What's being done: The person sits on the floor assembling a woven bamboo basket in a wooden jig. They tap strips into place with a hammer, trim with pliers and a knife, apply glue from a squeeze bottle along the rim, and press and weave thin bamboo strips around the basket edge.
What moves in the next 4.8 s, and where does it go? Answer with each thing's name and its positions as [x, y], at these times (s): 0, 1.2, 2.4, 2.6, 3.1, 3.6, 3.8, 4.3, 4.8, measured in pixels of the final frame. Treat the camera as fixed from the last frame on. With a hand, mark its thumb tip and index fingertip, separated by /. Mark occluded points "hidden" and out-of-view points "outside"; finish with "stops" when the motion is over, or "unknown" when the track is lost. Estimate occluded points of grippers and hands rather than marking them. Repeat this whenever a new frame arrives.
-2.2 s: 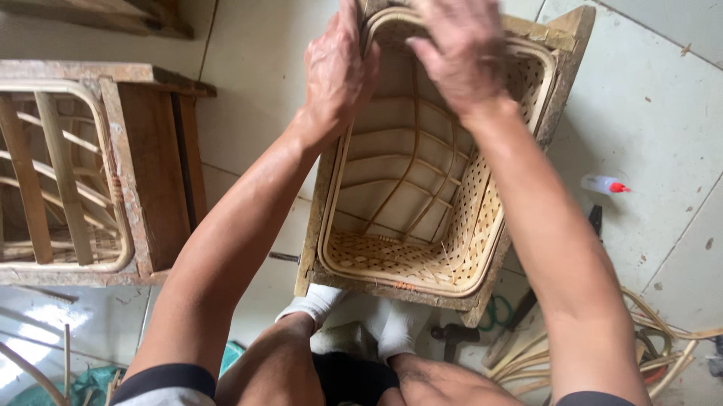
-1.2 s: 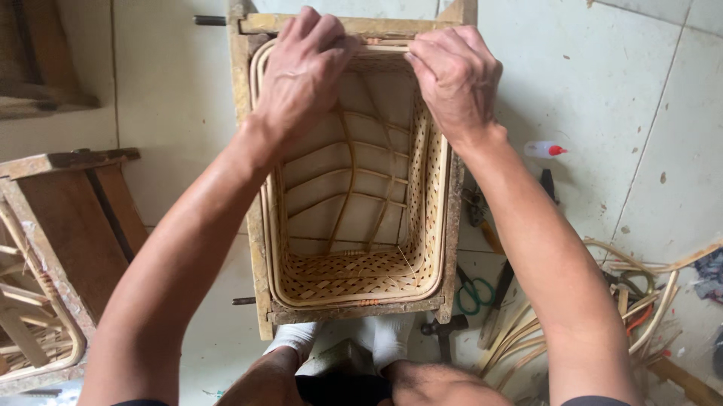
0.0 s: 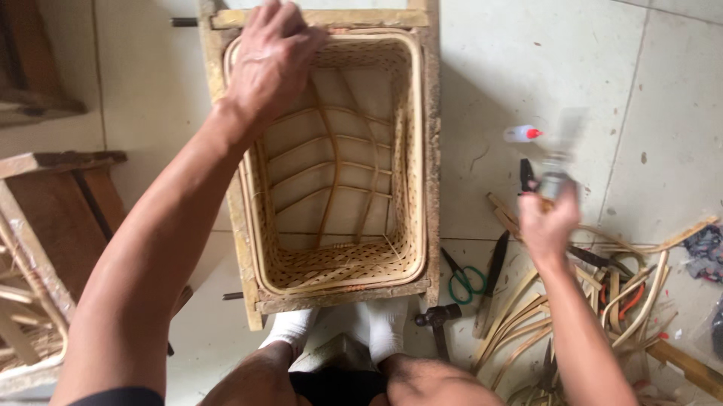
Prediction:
pruning shears with yellow and black handles: [552, 178] [358, 120] [475, 165] [469, 158] stops
bent bamboo inner rim strip: [367, 36] [372, 40] [376, 41] [373, 41] [378, 46] stops
left hand: [310, 37]/[322, 41] [305, 62]/[327, 39] [329, 52]/[341, 50] [340, 58]/[340, 52] [336, 71]/[336, 49] [335, 75]/[339, 64] [335, 75]/[338, 67] [348, 71]/[347, 62] [340, 55]/[352, 52]
right hand: [522, 194]/[533, 169] [340, 135]/[348, 133] [473, 176]/[500, 154] [454, 120]/[456, 114] [351, 48]/[346, 56] [354, 53]/[354, 56] [354, 55]/[353, 59] [355, 55]/[353, 61] [407, 80]/[439, 64]

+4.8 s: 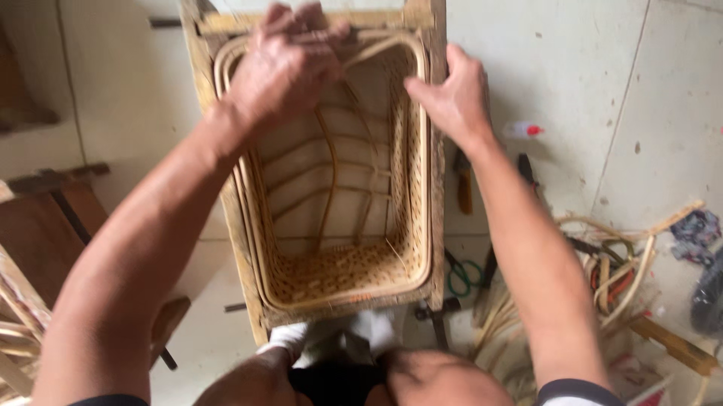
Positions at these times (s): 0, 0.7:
bent bamboo inner rim strip: [375, 47] [410, 142]
right hand: [406, 80]/[438, 61] [412, 281]/[412, 280]

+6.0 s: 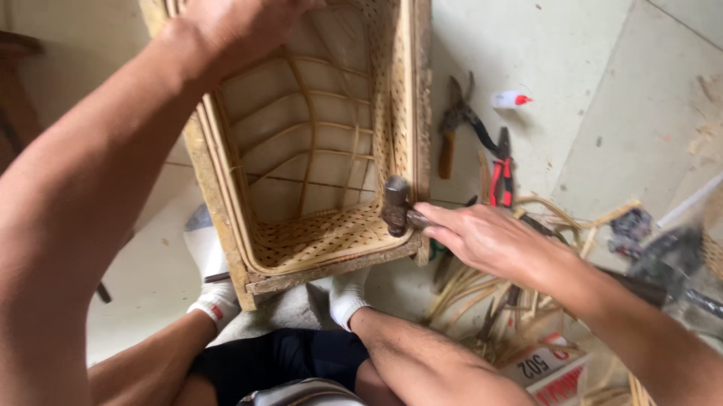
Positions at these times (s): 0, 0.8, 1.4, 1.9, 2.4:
ball-peen hammer: [407, 212] [445, 153] [438, 128] stops
bent bamboo inner rim strip: [400, 101] outside outside outside outside
left hand: [296, 3]/[306, 1] [312, 9]/[309, 8] [303, 16]/outside [311, 18]/[319, 13] [300, 15]/[331, 5]
right hand: [435, 235]/[420, 205] [440, 174]/[446, 158] [378, 141]/[370, 142] outside [228, 110]/[235, 95]

